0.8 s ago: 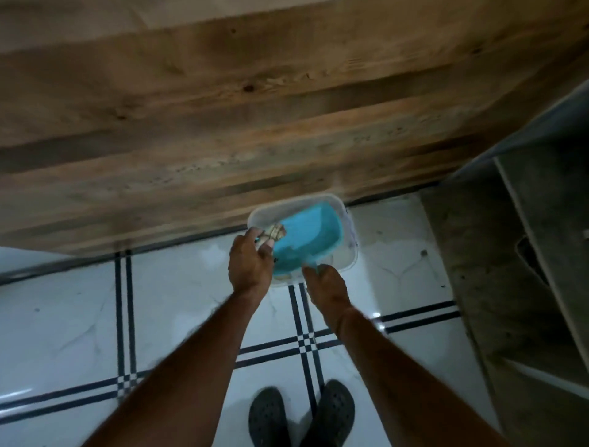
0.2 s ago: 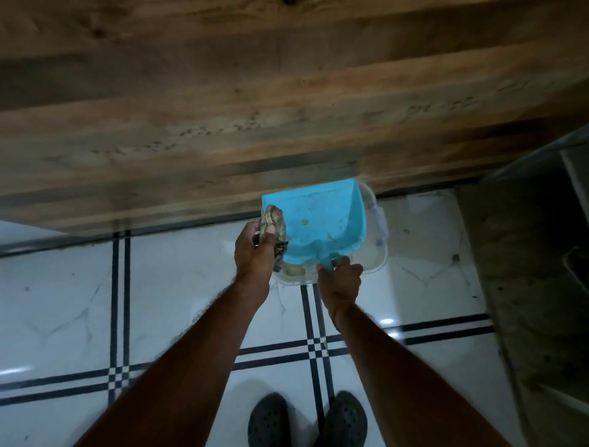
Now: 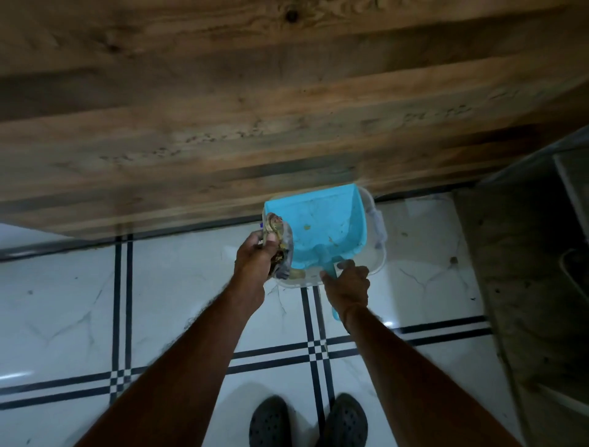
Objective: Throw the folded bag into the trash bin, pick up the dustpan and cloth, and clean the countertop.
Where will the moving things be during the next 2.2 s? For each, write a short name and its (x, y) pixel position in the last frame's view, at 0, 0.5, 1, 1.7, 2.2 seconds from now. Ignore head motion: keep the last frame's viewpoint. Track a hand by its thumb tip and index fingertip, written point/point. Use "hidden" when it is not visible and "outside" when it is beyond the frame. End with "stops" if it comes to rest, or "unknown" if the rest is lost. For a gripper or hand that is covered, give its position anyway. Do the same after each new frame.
blue plastic dustpan: (318, 229) (370, 174) (370, 174) (370, 174) hidden
folded grey patterned cloth: (278, 245) (465, 269) hidden hidden hidden
left hand: (273, 233)/(278, 234) (470, 185)/(457, 214) unknown
right hand: (322, 272)/(339, 267) (521, 219)/(434, 243) unknown

